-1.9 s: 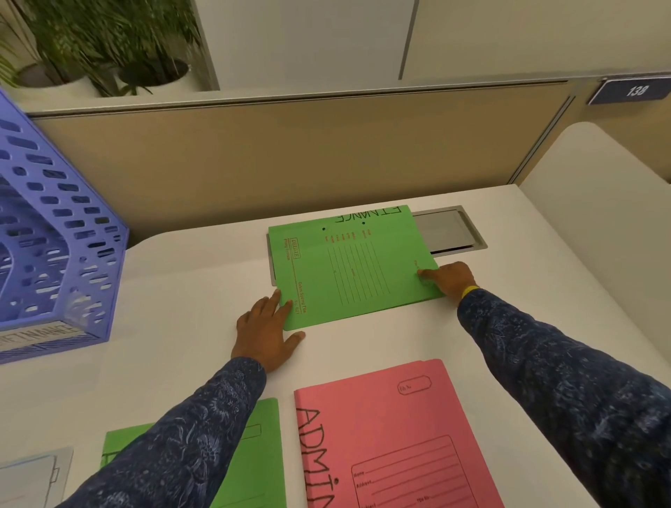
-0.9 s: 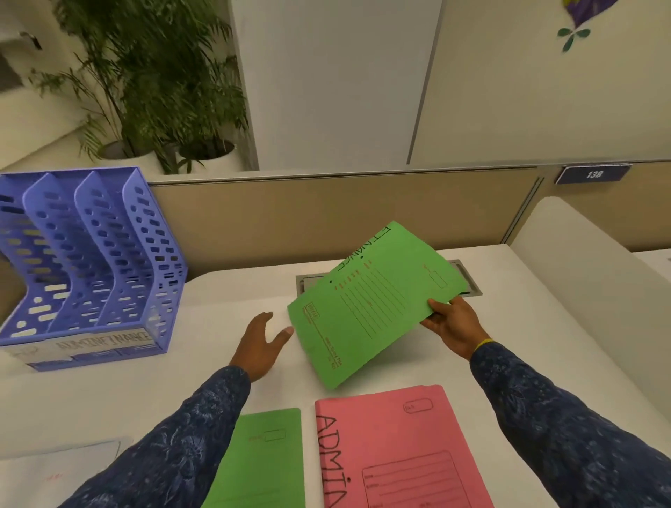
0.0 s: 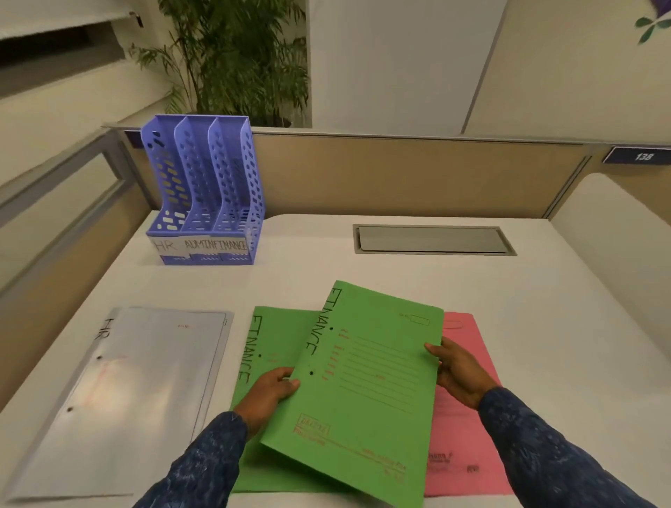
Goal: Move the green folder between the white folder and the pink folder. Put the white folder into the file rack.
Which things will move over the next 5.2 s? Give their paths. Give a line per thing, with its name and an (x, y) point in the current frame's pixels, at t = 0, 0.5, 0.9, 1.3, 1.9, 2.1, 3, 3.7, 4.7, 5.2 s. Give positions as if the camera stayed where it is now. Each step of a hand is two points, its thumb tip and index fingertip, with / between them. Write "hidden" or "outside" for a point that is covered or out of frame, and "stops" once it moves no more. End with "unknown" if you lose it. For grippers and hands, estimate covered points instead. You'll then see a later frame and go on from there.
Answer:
green FINANCE folder: (364, 385) (311, 396) (298, 394) (299, 394) (298, 394) (299, 395) (306, 375) stops
white HR folder with orange print: (131, 396) (131, 396) (131, 396) (131, 396) (131, 396) (131, 396) (131, 396) (131, 396) (222, 374) (220, 353)
left hand: (293, 383)/(301, 379) (238, 415)/(246, 401) (232, 424)/(230, 398) (242, 435)/(233, 401) (247, 439)/(224, 398) (252, 431)/(228, 390) (244, 432)/(223, 370) (122, 402)/(99, 351) (76, 368)/(79, 357) (62, 354)/(69, 344)
right hand: (423, 353)/(414, 339) (359, 401)/(367, 374) (330, 411)/(349, 377) (320, 415)/(343, 379) (319, 418)/(343, 374) (324, 411)/(345, 369) (267, 427)/(295, 362) (157, 420)/(195, 360) (134, 431)/(189, 372) (166, 371)/(198, 357)

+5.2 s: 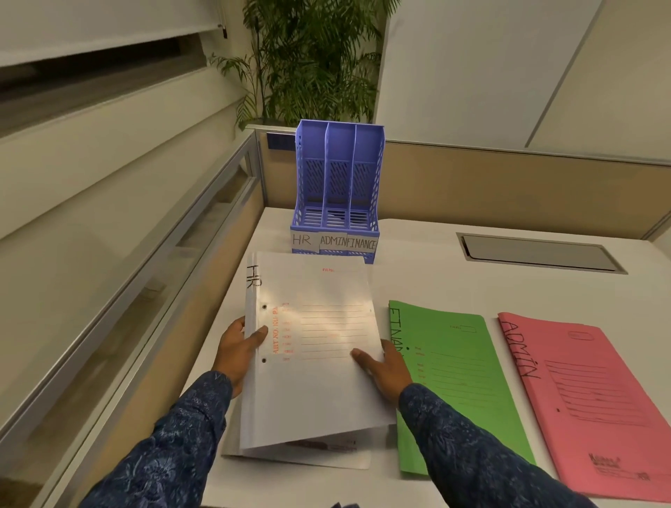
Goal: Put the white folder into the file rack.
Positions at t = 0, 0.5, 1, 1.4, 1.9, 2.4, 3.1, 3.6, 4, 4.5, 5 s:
white HR folder with orange print: (315, 348) (334, 331) (287, 248) (252, 176) (281, 155) (284, 144) (291, 135) (298, 169) stops
left hand: (267, 328)/(265, 321) (287, 321)/(285, 312) (260, 255)/(252, 241) (248, 195)/(235, 186) (279, 171)/(263, 156) (292, 168)/(271, 153) (301, 166)/(284, 144) (297, 178)/(283, 161) (294, 209)/(280, 188) (283, 303)/(263, 280) (287, 364)/(255, 336)
right hand: (353, 353)/(366, 344) (373, 331)/(381, 322) (337, 276)/(361, 251) (280, 250)/(305, 220) (278, 231)/(299, 202) (293, 221)/(304, 203) (300, 215)/(306, 203) (298, 221)/(302, 219) (304, 231)/(315, 214) (326, 310)/(338, 283) (329, 390)/(353, 351)

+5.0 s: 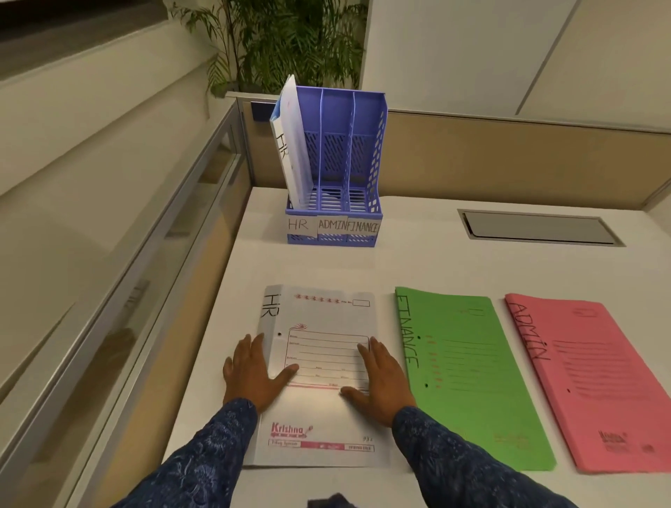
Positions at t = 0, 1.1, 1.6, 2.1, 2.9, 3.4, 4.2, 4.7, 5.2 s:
white HR folder with red logo: (320, 374) (325, 370) (324, 337) (328, 275) (253, 117) (280, 101) (292, 108) (285, 111) (295, 139)
left hand: (295, 364)/(257, 333) (282, 344)/(280, 330) (277, 312)/(274, 300) (286, 264)/(277, 243) (281, 156)/(247, 139) (302, 128)/(281, 106) (305, 133)/(276, 102) (295, 128)/(265, 93) (290, 137)/(261, 94)
right hand: (342, 388)/(362, 343) (346, 398)/(367, 352) (366, 345)/(382, 327) (369, 267)/(384, 246) (290, 226)/(308, 188) (292, 199)/(310, 175) stops

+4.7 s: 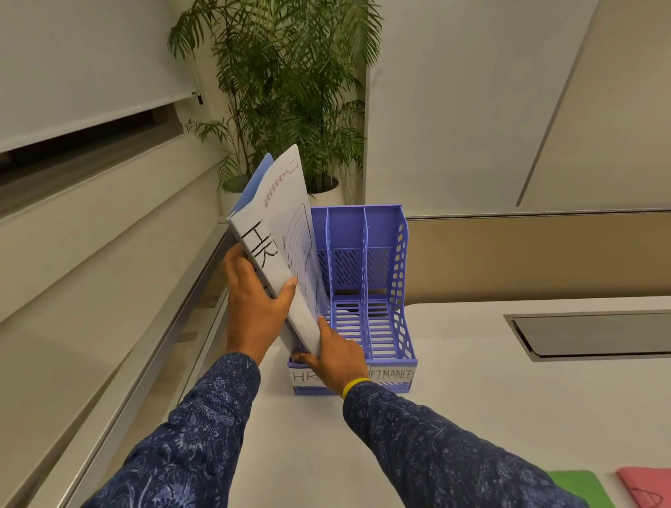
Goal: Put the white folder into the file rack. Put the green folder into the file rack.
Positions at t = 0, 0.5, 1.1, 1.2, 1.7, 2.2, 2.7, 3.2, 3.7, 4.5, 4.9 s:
green FINANCE folder: (582, 486) (582, 486) (582, 486) (582, 486) (582, 486) (582, 486) (582, 486) outside outside (435, 452) (364, 349)
white HR folder with red logo: (281, 246) (295, 278) (294, 287) stops
left hand: (293, 277)/(252, 242) (287, 288)/(246, 246) (300, 412)/(257, 361) (308, 443)/(268, 388) outside outside outside outside outside (403, 497)/(387, 462) (343, 378)/(326, 347)
right hand: (293, 351)/(323, 315) (294, 352)/(322, 313) (331, 432)/(356, 376) (340, 461)/(366, 400) outside outside outside outside outside (519, 475)/(513, 459) (433, 369)/(450, 345)

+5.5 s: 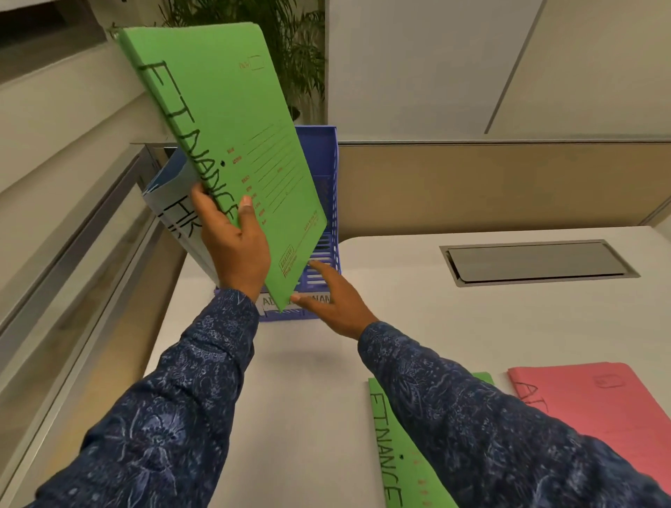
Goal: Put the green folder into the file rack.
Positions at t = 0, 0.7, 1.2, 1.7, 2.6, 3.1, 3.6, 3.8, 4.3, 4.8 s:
green FINANCE folder: (239, 162) (276, 153) (299, 188) (302, 179) stops
green FINANCE folder: (409, 456) (409, 456) (409, 456) (409, 456) (409, 456) (446, 472) (438, 441) (408, 398) (343, 297) (268, 193)
left hand: (245, 200)/(216, 178) (287, 208)/(254, 185) (297, 218)/(264, 191) (302, 279)/(277, 250) (393, 499)/(366, 448) outside/(402, 494) (419, 489)/(411, 459) (384, 458)/(376, 429) (311, 371)/(290, 348) (262, 302)/(223, 270)
right hand: (292, 298)/(308, 262) (306, 277)/(310, 265) (302, 281)/(311, 273) (327, 309)/(340, 275) outside/(494, 467) outside/(499, 491) outside/(503, 480) outside/(490, 461) (380, 473)/(410, 382) (278, 391)/(314, 304)

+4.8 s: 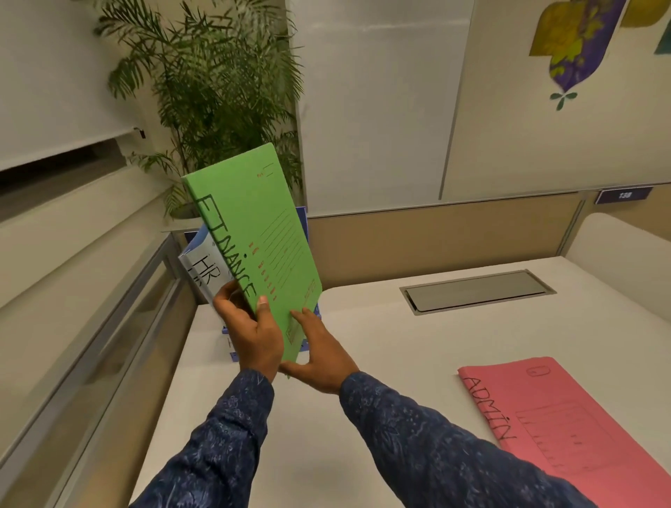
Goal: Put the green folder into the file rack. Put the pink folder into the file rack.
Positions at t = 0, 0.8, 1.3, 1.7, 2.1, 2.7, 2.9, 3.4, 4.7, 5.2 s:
green FINANCE folder: (260, 251) (270, 240) (278, 232) (276, 234) (277, 236) (276, 233) (293, 239) (294, 258) stops
left hand: (260, 299)/(238, 281) (280, 270)/(260, 248) (291, 263)/(272, 244) (292, 270)/(276, 253) (290, 272)/(267, 262) (285, 277)/(276, 268) (286, 277)/(275, 269) (284, 279)/(276, 271) (391, 485)/(360, 425) outside/(427, 446)
right hand: (272, 363)/(293, 311) (288, 322)/(290, 293) (296, 307)/(298, 286) (301, 304)/(302, 289) (302, 303)/(303, 293) (306, 301)/(307, 292) (315, 299)/(312, 289) (298, 305)/(307, 283) (436, 479)/(439, 431) outside/(523, 461)

